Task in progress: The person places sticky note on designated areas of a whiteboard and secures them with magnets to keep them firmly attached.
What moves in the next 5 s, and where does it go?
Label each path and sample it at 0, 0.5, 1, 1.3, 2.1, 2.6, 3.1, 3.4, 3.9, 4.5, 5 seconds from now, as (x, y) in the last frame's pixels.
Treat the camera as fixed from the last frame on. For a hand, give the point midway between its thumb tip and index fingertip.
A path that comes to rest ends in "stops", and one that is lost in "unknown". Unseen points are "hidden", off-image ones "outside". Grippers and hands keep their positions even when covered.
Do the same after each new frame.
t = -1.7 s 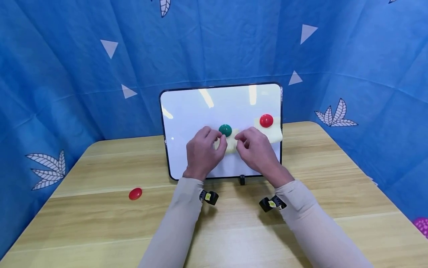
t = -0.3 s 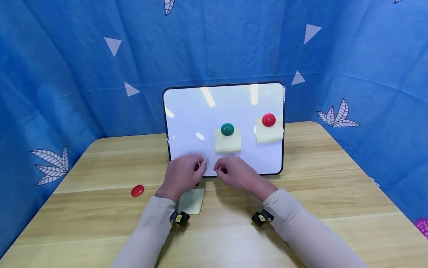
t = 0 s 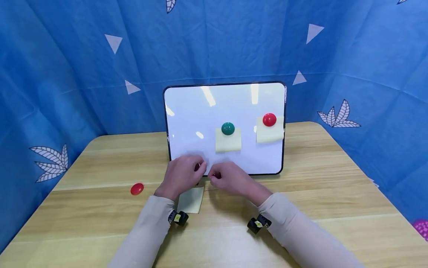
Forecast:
left hand: (200, 170) (193, 178) (185, 179) (177, 179) (157, 173) (149, 175) (144, 179) (142, 182) (141, 185) stops
right hand: (208, 181) (202, 190) (200, 195) (198, 197) (200, 200) (197, 200) (198, 202) (201, 201) (202, 199) (201, 196) (205, 197)

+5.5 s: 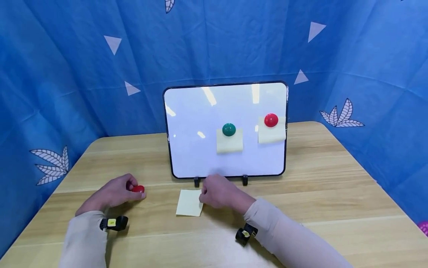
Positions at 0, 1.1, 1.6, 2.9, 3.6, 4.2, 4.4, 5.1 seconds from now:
pale yellow sticky note: (190, 203) (195, 209) (195, 206) (192, 202) (190, 197) (191, 185) (192, 181) (192, 167)
round red magnet: (138, 190) (139, 189) (141, 185) (145, 179) (147, 178) (149, 176) stops
left hand: (137, 193) (137, 192) (139, 188) (147, 183) (148, 182) (151, 180) stops
right hand: (206, 199) (199, 195) (197, 195) (194, 196) (192, 193) (195, 182) (195, 179) (197, 167)

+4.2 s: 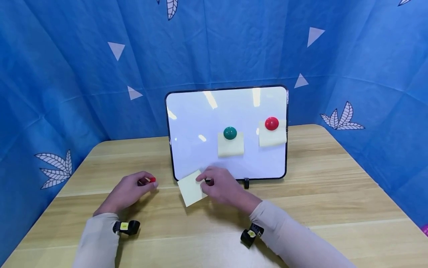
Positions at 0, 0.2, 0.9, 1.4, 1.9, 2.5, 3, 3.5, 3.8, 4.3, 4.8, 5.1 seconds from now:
pale yellow sticky note: (193, 188) (193, 184) (194, 170) (196, 158) (198, 150) (197, 148) stops
round red magnet: (151, 179) (152, 179) (153, 180) (153, 180) (153, 180) (153, 180) (154, 180) (154, 180) (155, 176) (162, 165) (166, 156) (170, 151)
left hand: (153, 183) (154, 183) (155, 184) (154, 183) (154, 183) (154, 183) (155, 183) (155, 183) (156, 179) (163, 167) (166, 158) (171, 152)
right hand: (196, 184) (197, 182) (198, 170) (200, 159) (201, 151) (199, 148) stops

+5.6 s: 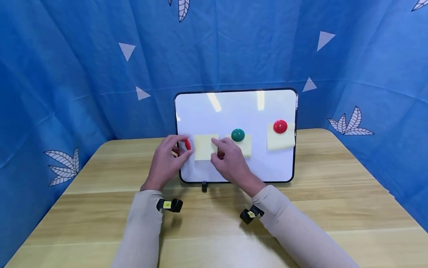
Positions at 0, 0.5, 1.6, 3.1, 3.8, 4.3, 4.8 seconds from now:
round red magnet: (187, 144) (195, 140) (203, 136) stops
left hand: (188, 145) (195, 141) (203, 136) stops

